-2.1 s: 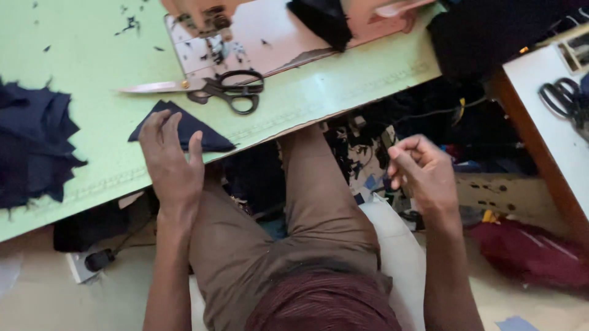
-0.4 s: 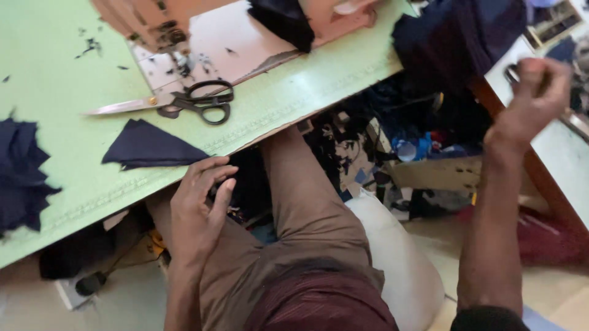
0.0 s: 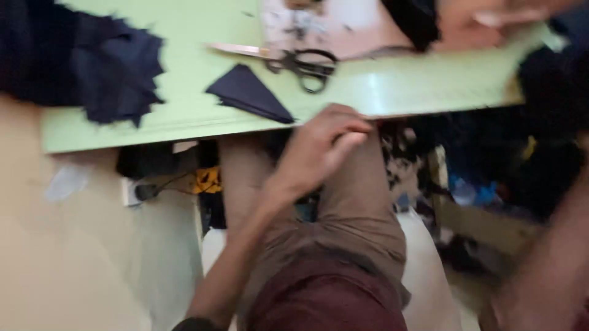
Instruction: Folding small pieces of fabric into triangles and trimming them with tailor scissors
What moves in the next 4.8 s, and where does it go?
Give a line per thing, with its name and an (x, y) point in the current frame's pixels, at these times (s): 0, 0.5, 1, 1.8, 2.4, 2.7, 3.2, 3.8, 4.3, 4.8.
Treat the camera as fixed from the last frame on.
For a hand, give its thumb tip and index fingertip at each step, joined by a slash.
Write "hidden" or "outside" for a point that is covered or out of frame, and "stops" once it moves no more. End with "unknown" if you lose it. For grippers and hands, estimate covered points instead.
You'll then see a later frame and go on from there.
large bundle of dark fabric: (557, 83) (475, 139) (419, 178) outside (120, 8) hidden hidden hidden hidden hidden
navy fabric piece: hidden hidden hidden hidden hidden hidden hidden (174, 130) (250, 147) (251, 96)

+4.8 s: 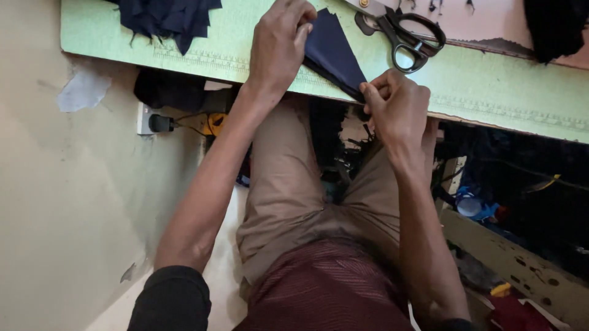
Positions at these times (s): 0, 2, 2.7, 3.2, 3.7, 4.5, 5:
navy fabric piece: hidden hidden (311, 145) (339, 49) (335, 51) (316, 53) (316, 53)
left hand: (314, 25)/(315, 19) (213, 7)/outside (328, 125)/(329, 107) (311, 16)/(307, 2) unknown
right hand: (364, 83)/(368, 93) (335, 128)/(331, 117) (319, 133)/(320, 123) (376, 95)/(373, 100) (358, 88)/(367, 96) (342, 109)/(348, 90) (299, 109)/(306, 90)

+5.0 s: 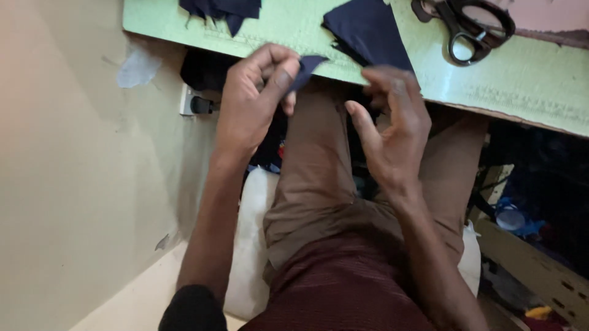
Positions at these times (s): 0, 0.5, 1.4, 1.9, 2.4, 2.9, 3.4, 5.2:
navy fabric piece: (306, 70) (344, 103) (397, 142) (362, 146) (390, 48) (393, 54) (371, 38) hidden
left hand: (295, 61)/(300, 72) (336, 76)/(342, 79) (371, 142)/(337, 74) (326, 131)/(331, 136) unknown
right hand: (349, 98)/(359, 78) (373, 110)/(367, 111) (384, 140)/(389, 135) (398, 158)/(399, 152) (422, 76)/(423, 89) (413, 80)/(419, 90) (423, 85)/(430, 92) (426, 74)/(424, 87)

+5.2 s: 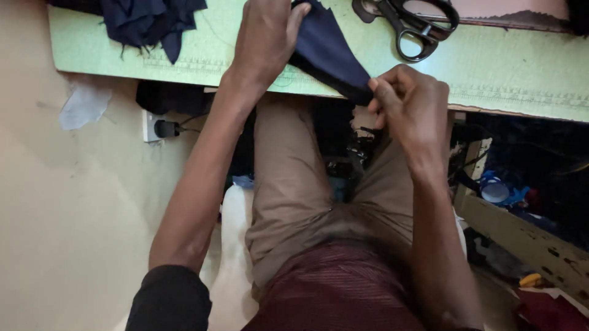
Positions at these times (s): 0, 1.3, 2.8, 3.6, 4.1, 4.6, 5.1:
navy fabric piece: (329, 51) (317, 50) (317, 50) hidden hidden hidden hidden
navy fabric piece: hidden hidden hidden (327, 61) (338, 58) (310, 49) (310, 49)
left hand: (311, 5)/outside (195, 15)/outside (258, 137)/(259, 134) unknown
right hand: (372, 80)/(373, 93) (340, 118)/(348, 88) (306, 159)/(307, 152) (378, 95)/(366, 109) (366, 88)/(373, 97) (379, 93)/(390, 101) (338, 111)/(344, 119)

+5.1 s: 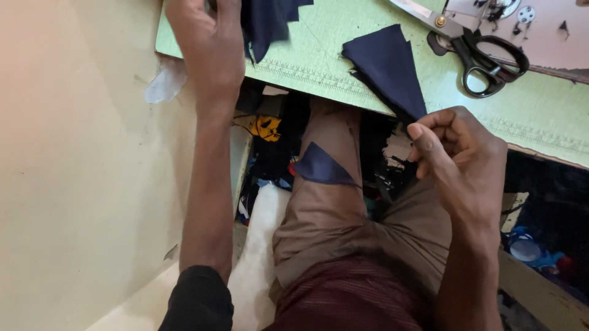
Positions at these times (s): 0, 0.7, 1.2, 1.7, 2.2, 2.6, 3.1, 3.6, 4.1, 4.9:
black-handled tailor scissors: (460, 39) (460, 39) (460, 39) (460, 39) (460, 39) (460, 39) (490, 60) (457, 111) (455, 196) (484, 180)
stack of navy fabric triangles: (387, 68) (387, 68) (387, 68) (387, 68) (387, 68) (387, 68) (393, 57) (385, 64) (406, 63) (396, 62)
navy fabric piece: hidden (381, 120) (388, 125) (362, 106) (413, 81) (399, 74) hidden hidden hidden hidden
left hand: outside (353, 90)/(371, 104) (380, 92)/(373, 92) (380, 93)/(377, 96) (415, 46)/(410, 46) (388, 47)/(381, 44) (399, 85)/(402, 79) (409, 123)/(422, 107) (430, 107)/(427, 96) (404, 123)/(407, 111)
right hand: (412, 125)/(415, 134) (379, 127)/(377, 128) (423, 181)/(414, 191) outside (429, 129)/(433, 128) (424, 111)/(427, 121) (478, 88)/(489, 85) (449, 152)/(459, 146) (428, 247)/(443, 230) (459, 220)/(454, 241)

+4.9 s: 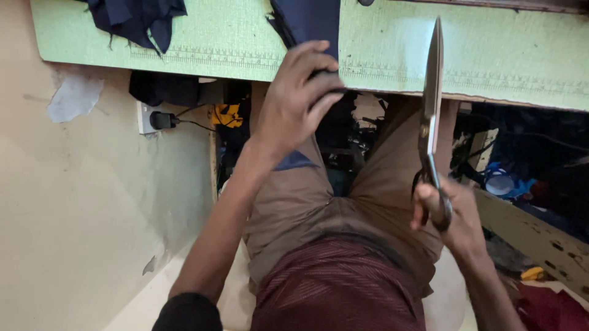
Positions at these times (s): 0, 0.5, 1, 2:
black-handled tailor scissors: (429, 147) (371, 186) (363, 178) (346, 163)
stack of navy fabric triangles: (311, 28) (299, 46) (301, 62) (302, 84)
left hand: (341, 95)/(339, 83) (300, 94)/(283, 91) (300, 113)/(294, 107) (309, 101)/(306, 98)
right hand: (416, 188)/(415, 209) (387, 226)/(382, 242) (379, 219)/(380, 230) (351, 203)/(370, 209)

